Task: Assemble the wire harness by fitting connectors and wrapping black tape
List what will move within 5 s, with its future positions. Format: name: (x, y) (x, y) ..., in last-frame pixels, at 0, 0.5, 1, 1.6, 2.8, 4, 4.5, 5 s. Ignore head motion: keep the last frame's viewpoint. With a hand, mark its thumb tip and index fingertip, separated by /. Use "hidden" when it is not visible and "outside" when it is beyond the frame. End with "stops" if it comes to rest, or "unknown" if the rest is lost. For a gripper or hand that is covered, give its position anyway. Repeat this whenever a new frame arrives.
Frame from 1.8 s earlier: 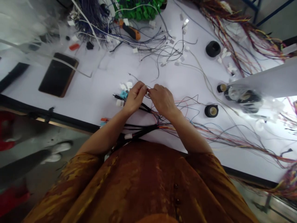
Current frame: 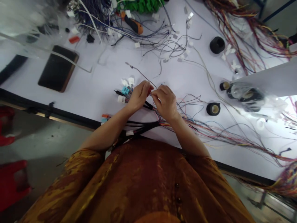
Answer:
left hand: (151, 82)/(152, 91) (147, 79)/(149, 88) (143, 73)/(149, 81) (148, 77)/(149, 85) (139, 76)/(145, 87) (138, 70)/(139, 86) (137, 88)/(129, 88) (134, 91)/(127, 84)
right hand: (152, 93)/(151, 98) (159, 85)/(162, 90) (172, 90)/(170, 93) (148, 87)/(151, 90) (151, 92)/(151, 98) (148, 90)/(148, 94) (142, 97)/(139, 100) (158, 108)/(153, 108)

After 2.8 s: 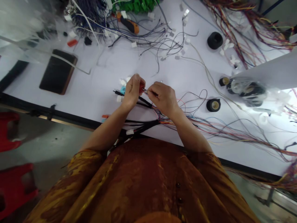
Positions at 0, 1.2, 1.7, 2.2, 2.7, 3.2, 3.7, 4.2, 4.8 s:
multicolored wire harness: (163, 119) (165, 120) (163, 117) (167, 117) (168, 116) (166, 117) (161, 117) (169, 118) (163, 115)
black tape roll: (213, 105) (213, 105) (213, 105) (213, 105) (219, 108) (148, 89) (138, 104) (146, 86) (140, 104)
left hand: (137, 75)/(144, 86) (135, 69)/(138, 85) (135, 87)/(128, 88) (133, 90)/(126, 84) (133, 92)/(123, 82) (135, 91)/(127, 81) (135, 85)/(128, 80) (138, 96)/(131, 86) (133, 86)/(126, 79)
right hand: (149, 90)/(150, 97) (146, 88)/(147, 93) (140, 96)/(138, 99) (157, 107)/(153, 107) (228, 105)/(236, 110) (148, 78)/(147, 81) (138, 113)/(136, 103) (144, 83)/(148, 86) (144, 115)/(141, 104)

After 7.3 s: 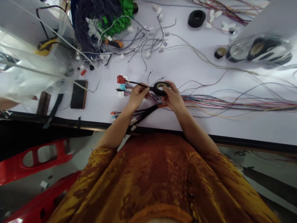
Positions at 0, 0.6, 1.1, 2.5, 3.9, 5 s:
black tape roll: (161, 88) (154, 89) (153, 92) (154, 86) (160, 77) (174, 75)
left hand: (151, 88)/(148, 88) (149, 88)/(148, 90) (148, 91)/(148, 93) (150, 95)/(151, 98) (148, 88)/(147, 91) (140, 92)/(139, 94)
right hand: (161, 85)/(163, 83) (150, 92)/(150, 89) (151, 95)/(150, 92) (153, 86)/(152, 80) (153, 85)/(153, 85) (241, 105)/(246, 110)

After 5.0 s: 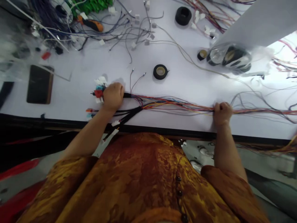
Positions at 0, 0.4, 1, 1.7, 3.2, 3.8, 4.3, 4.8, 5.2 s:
small white connectors: hidden hidden (185, 30) (124, 81) (123, 78) (123, 79) (124, 79) (128, 81) (123, 80)
left hand: (124, 87)/(124, 88) (123, 88)/(124, 87) (125, 72)/(126, 76) (124, 77)/(128, 78) (122, 70)/(125, 77) (124, 71)/(127, 77) (124, 71)/(127, 78) (128, 74)/(130, 81) (124, 73)/(126, 77)
right hand: (215, 104)/(219, 109) (208, 88)/(208, 89) (183, 34)/(180, 35) (142, 89)/(144, 93) (131, 81)/(132, 84) (132, 80)/(133, 85) (133, 80)/(134, 85) (130, 80)/(132, 86) (134, 83)/(135, 80)

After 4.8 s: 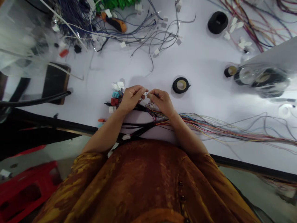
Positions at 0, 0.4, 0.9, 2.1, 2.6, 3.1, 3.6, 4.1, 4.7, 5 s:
small white connectors: (145, 94) (141, 91) (138, 91) (142, 90) (144, 93) (146, 95) (146, 98) (146, 96) (144, 92) (142, 94)
left hand: (147, 88)/(147, 93) (143, 86)/(143, 89) (140, 82)/(140, 87) (144, 84)/(142, 87) (148, 89)/(139, 95) (149, 90)/(141, 96) (150, 91)/(138, 99) (149, 90)/(139, 99) (151, 91)/(140, 97) (146, 90)/(141, 97)
right hand: (149, 94)/(148, 99) (152, 96)/(153, 93) (151, 87)/(155, 89) (148, 98)/(150, 100) (149, 100)/(150, 103) (149, 100)/(149, 104) (148, 100)/(148, 104) (148, 99)/(148, 101) (148, 100)/(148, 103) (148, 96)/(149, 97)

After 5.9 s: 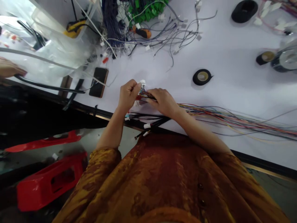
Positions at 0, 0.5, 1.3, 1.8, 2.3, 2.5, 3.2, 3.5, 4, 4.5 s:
multicolored wire harness: (173, 114) (171, 115) (181, 113) (181, 112) (180, 111) (181, 110) (182, 108) (186, 108) (183, 108) (197, 102)
black tape roll: (202, 77) (202, 77) (202, 77) (185, 83) (168, 91) (163, 97) (166, 100) (170, 84) (180, 93) (198, 91)
small white connectors: (140, 89) (139, 90) (137, 89) (140, 88) (146, 77) (148, 73) (149, 73) (172, 104) hidden hidden
left hand: (142, 85)/(134, 93) (143, 86)/(135, 96) (151, 93)/(149, 96) (152, 93)/(151, 95) (158, 86)/(155, 90) (160, 83)/(157, 88) (164, 78)/(160, 83) (169, 98)/(169, 100) (168, 89)/(167, 90) (180, 77)/(174, 80)
right hand: (146, 99)/(147, 96) (150, 98)/(151, 101) (185, 81)/(184, 81) (188, 80)/(189, 75) (167, 85)/(167, 85) (163, 98)/(163, 92) (167, 105)/(167, 95) (172, 85)/(173, 86) (178, 91)/(181, 87) (195, 95)/(205, 73)

